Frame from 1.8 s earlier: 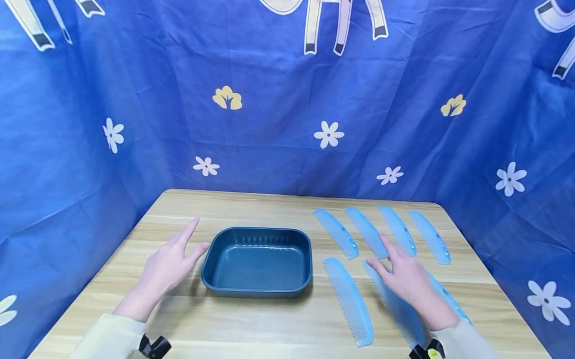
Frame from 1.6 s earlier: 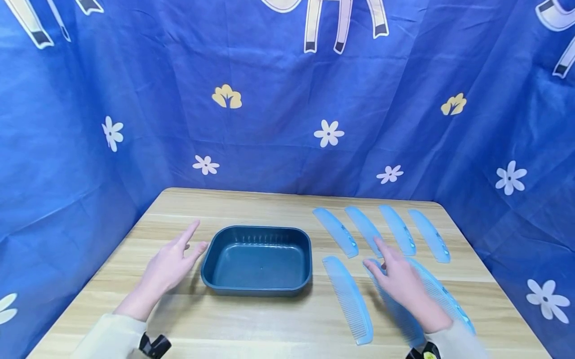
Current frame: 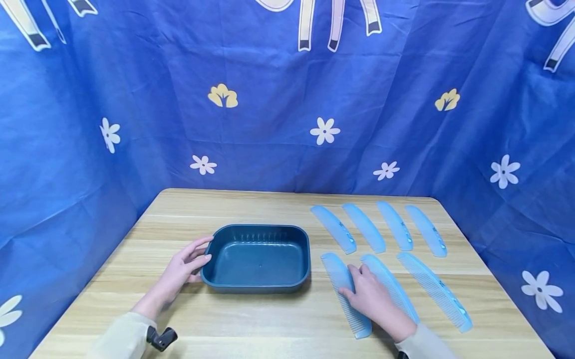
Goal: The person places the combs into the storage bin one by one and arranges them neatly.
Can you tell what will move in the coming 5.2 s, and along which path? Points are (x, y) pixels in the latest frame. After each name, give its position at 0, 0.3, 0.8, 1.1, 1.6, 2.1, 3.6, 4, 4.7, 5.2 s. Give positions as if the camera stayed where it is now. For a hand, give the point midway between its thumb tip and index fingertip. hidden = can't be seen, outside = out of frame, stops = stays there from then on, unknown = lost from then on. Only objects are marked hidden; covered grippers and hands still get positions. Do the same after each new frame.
light blue plastic comb: (347, 295) (346, 295) (346, 295) (347, 295) (345, 295) (344, 293) (343, 277) (342, 267) (332, 255) (325, 250)
right hand: (329, 279) (329, 279) (329, 279) (329, 279) (327, 280) (326, 274) (325, 257) (323, 249) (316, 238) (306, 233)

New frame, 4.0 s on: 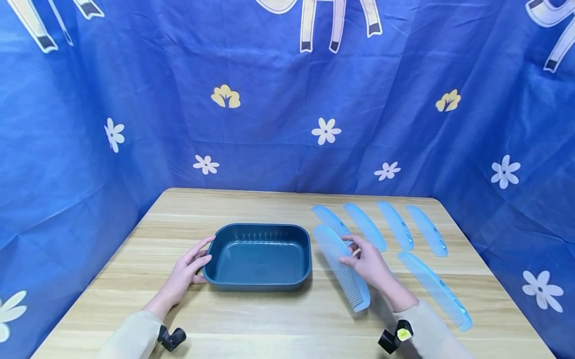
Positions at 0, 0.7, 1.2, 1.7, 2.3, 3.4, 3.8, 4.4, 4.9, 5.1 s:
light blue plastic comb: (343, 267) (334, 255) (327, 250) (314, 245) (297, 238) (269, 245) (263, 252) (260, 265) (259, 270) (260, 272)
right hand: (325, 249) (318, 238) (308, 233) (297, 228) (280, 222) (251, 232) (244, 243) (237, 257) (235, 263) (235, 264)

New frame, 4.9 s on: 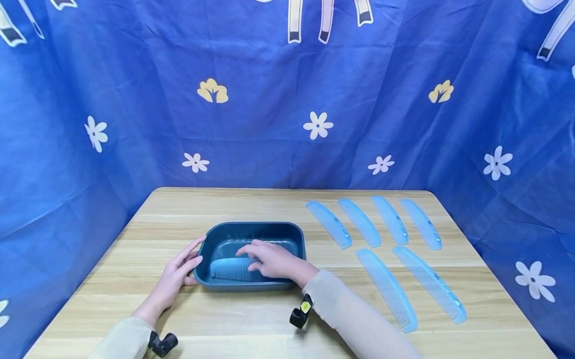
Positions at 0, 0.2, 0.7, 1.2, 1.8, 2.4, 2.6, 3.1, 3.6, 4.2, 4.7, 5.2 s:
right hand: (226, 263) (226, 264) (231, 262) (240, 256) (256, 246) (284, 241) (290, 241) (307, 246) (330, 254) (356, 258) (367, 269) (368, 273)

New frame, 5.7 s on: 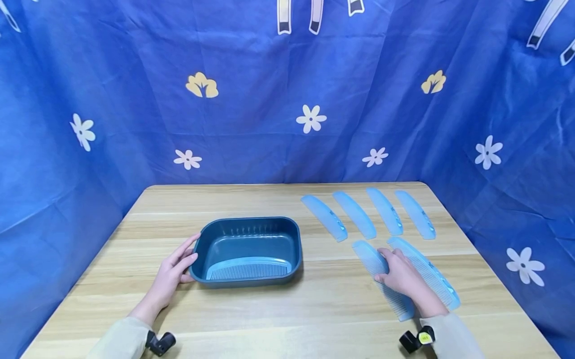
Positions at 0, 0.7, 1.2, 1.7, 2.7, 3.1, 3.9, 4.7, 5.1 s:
light blue plastic comb: (384, 280) (382, 280) (378, 272) (374, 267) (361, 257) (352, 249) (336, 238) (323, 231) (313, 228)
right hand: (363, 263) (362, 259) (360, 253) (358, 248) (346, 238) (339, 232) (324, 222) (310, 216) (301, 214)

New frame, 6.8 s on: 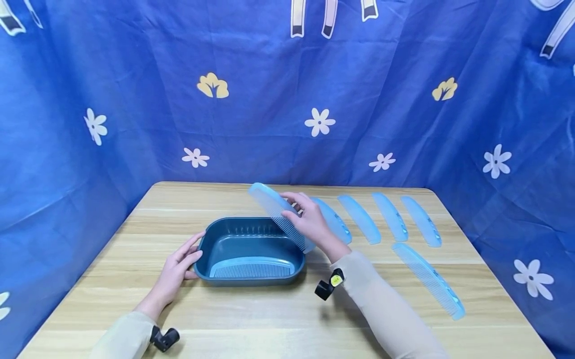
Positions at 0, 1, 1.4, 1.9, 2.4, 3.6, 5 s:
light blue plastic comb: (284, 217) (259, 233) (259, 241) (258, 248) stops
right hand: (265, 204) (239, 224) (236, 233) (234, 243) (237, 236) (263, 217) (298, 212)

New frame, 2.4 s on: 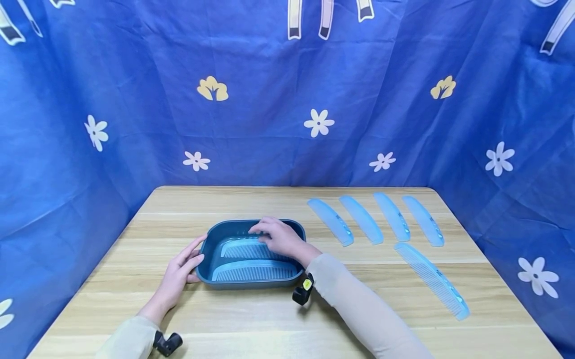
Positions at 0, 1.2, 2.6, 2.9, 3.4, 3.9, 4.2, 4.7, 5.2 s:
right hand: (238, 238) (263, 219) (298, 213) (305, 213) (321, 217) (336, 221) (344, 225) (359, 232) (370, 240)

